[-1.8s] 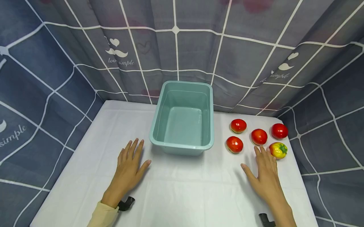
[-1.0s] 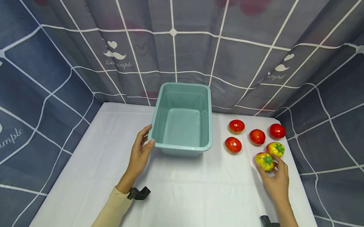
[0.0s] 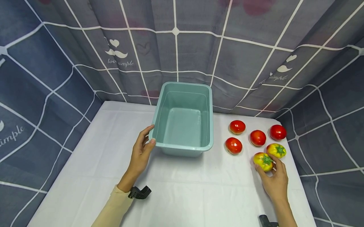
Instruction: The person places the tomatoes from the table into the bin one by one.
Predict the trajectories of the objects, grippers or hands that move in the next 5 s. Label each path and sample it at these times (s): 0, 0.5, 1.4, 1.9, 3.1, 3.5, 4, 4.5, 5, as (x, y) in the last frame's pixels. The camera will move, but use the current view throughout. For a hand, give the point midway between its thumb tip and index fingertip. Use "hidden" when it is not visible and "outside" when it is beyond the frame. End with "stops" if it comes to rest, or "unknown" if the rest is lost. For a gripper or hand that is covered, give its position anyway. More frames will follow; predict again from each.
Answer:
yellow-red tomato with green stem: (263, 161) (252, 152) (223, 127) (209, 113) (182, 109) (182, 121) stops
right hand: (264, 161) (252, 151) (224, 127) (210, 113) (182, 106) (188, 106) (221, 112) (233, 137) (233, 146)

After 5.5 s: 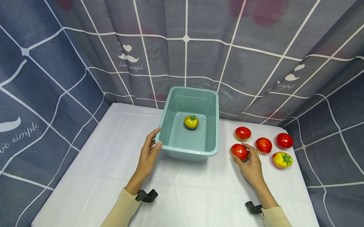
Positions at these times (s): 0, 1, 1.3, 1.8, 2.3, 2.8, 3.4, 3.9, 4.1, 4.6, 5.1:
yellow-red tomato with green stem: (239, 152) (235, 136) (234, 132) (229, 125) (216, 119) (200, 119) (195, 120) (188, 148) stops
right hand: (239, 151) (236, 134) (236, 129) (232, 122) (217, 116) (201, 119) (195, 121) (201, 120) (208, 118) (233, 123) (261, 138)

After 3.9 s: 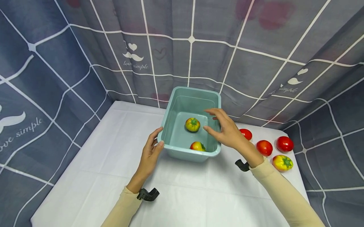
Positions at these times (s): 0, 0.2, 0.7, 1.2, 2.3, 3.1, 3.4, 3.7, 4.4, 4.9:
yellow-red tomato with green stem: (283, 163) (283, 163) (283, 163) (283, 163) (283, 163) (282, 158) (276, 154) (268, 148) (248, 135) (235, 126)
right hand: (204, 120) (211, 119) (235, 124) (263, 140) (286, 162) (284, 159) (278, 154) (269, 147) (249, 134) (236, 126)

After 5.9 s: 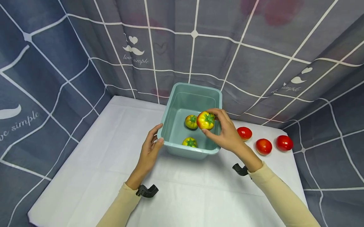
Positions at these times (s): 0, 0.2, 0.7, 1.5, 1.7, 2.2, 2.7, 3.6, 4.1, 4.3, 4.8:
yellow-red tomato with green stem: (206, 121) (204, 121) (203, 135) stops
yellow-red tomato with green stem: (263, 146) (263, 146) (263, 146) (263, 146) (263, 146) (263, 146) (267, 146) (267, 144) (263, 135) (259, 132) (246, 125)
right hand: (204, 121) (202, 122) (204, 121) (241, 122) (253, 126) (267, 140) (265, 144) (266, 142) (262, 133) (259, 129) (245, 123)

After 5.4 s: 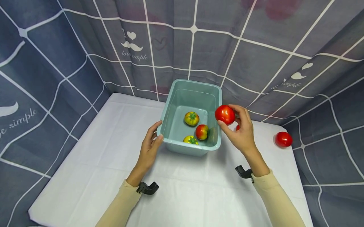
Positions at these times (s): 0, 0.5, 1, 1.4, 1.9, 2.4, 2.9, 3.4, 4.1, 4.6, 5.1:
yellow-red tomato with green stem: (225, 115) (208, 113) (196, 120) (178, 131) stops
yellow-red tomato with green stem: (238, 128) (238, 128) (238, 128) (238, 128) (238, 128) (238, 128) (245, 130) (244, 130) (245, 125) (242, 116) (234, 107)
right hand: (224, 114) (205, 113) (196, 116) (207, 115) (227, 113) (245, 119) (243, 127) (242, 128) (242, 123) (239, 113) (230, 103)

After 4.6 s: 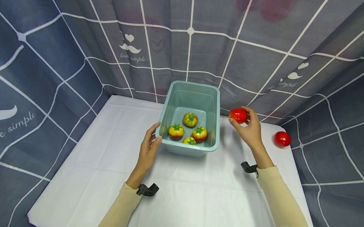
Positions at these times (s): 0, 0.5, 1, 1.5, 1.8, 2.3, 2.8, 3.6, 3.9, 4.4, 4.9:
yellow-red tomato with green stem: (238, 116) (229, 106) (216, 96) (210, 95) (207, 95) (202, 96) (202, 119) stops
right hand: (237, 113) (227, 103) (213, 93) (208, 93) (204, 93) (201, 95) (211, 94) (277, 115) (287, 126) (285, 135) (284, 134)

